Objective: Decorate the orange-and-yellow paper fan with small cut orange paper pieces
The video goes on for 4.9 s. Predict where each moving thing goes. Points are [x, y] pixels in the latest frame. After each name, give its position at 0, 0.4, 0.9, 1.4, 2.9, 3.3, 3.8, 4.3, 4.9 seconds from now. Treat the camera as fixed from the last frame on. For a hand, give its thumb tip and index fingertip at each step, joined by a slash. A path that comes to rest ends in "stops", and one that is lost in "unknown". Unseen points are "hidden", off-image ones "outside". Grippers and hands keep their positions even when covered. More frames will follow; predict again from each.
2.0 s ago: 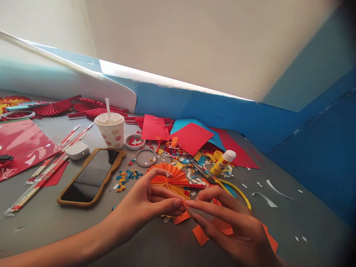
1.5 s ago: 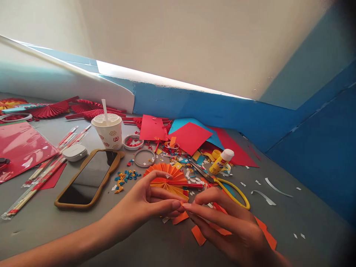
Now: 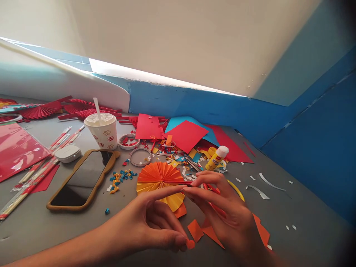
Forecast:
small orange paper piece: [191, 244] [192, 249] [193, 254] [179, 210] [177, 204] [181, 212] [182, 212] [176, 201] [179, 203]
left hand: [189, 241]/[185, 186] [189, 247]/[185, 186] [189, 250]/[181, 184] [180, 206]/[168, 172] [178, 200]/[167, 176] [181, 203]/[170, 178] [180, 204]/[173, 181] [176, 195]/[167, 173] [179, 203]/[168, 174]
right hand: [198, 194]/[184, 189] [195, 196]/[186, 191] [192, 196]/[184, 192] [192, 210]/[184, 212] [194, 210]/[184, 206] [191, 207]/[185, 196] [200, 199]/[186, 188] [188, 210]/[178, 201] [187, 215]/[180, 209]

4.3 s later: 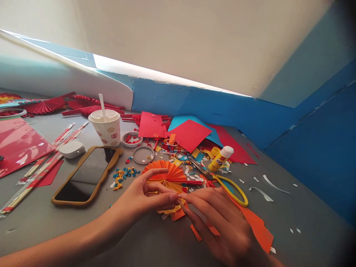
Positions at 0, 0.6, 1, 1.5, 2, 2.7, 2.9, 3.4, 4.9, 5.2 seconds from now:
small orange paper piece: [181, 200] [183, 202] [182, 201] [176, 194] [176, 195] [175, 193] [176, 195] hidden hidden hidden
left hand: [181, 194]/[171, 171] [184, 202]/[172, 173] [184, 203]/[171, 174] [178, 186]/[169, 169] [177, 185]/[169, 169] [176, 183]/[167, 170] [177, 185]/[169, 172] [180, 203]/[178, 174] [185, 198]/[183, 194] [187, 196]/[180, 193]
right hand: [192, 209]/[182, 200] [191, 215]/[184, 208] [192, 215]/[183, 208] [192, 247]/[181, 248] [199, 238]/[182, 226] [206, 212]/[193, 186] [205, 217]/[187, 197] [199, 203]/[186, 199] [200, 197]/[187, 200] [196, 197]/[185, 201]

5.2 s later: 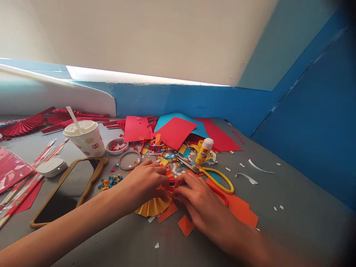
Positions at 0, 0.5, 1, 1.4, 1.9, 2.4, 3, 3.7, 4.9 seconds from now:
left hand: [172, 195]/[166, 193] [172, 194]/[165, 193] [170, 192]/[165, 194] [172, 192]/[167, 195] [173, 193]/[167, 194] [173, 192]/[166, 193] [169, 193]/[166, 192] [170, 192]/[167, 193] [163, 196]/[167, 189]
right hand: [181, 194]/[170, 199] [181, 196]/[171, 199] [180, 197]/[170, 197] [181, 198]/[172, 198] [182, 198]/[173, 200] [180, 195]/[171, 198] [174, 203]/[173, 196] [177, 199]/[173, 197] [172, 207]/[170, 200]

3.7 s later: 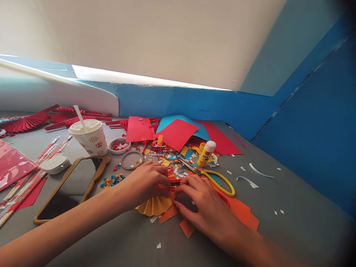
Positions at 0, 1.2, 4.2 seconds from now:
left hand: [172, 193]/[169, 193] [165, 197]/[169, 190] [162, 231]/[162, 225]
right hand: [179, 200]/[175, 198] [174, 208]/[172, 200] unknown

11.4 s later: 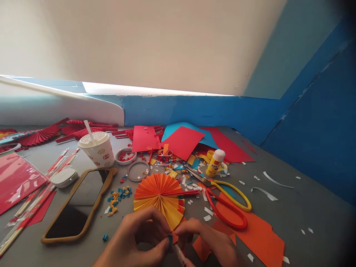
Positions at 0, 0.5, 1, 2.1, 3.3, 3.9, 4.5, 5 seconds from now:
small blue paper piece: [170, 240] [171, 239] [171, 238] [174, 237] [170, 234] [175, 254] outside hidden
left hand: [176, 249]/[169, 241] [176, 247]/[173, 246] [177, 246]/[172, 234] [175, 233]/[170, 228] [170, 230]/[165, 223] outside [133, 187]/[149, 181] [137, 181]/[138, 181]

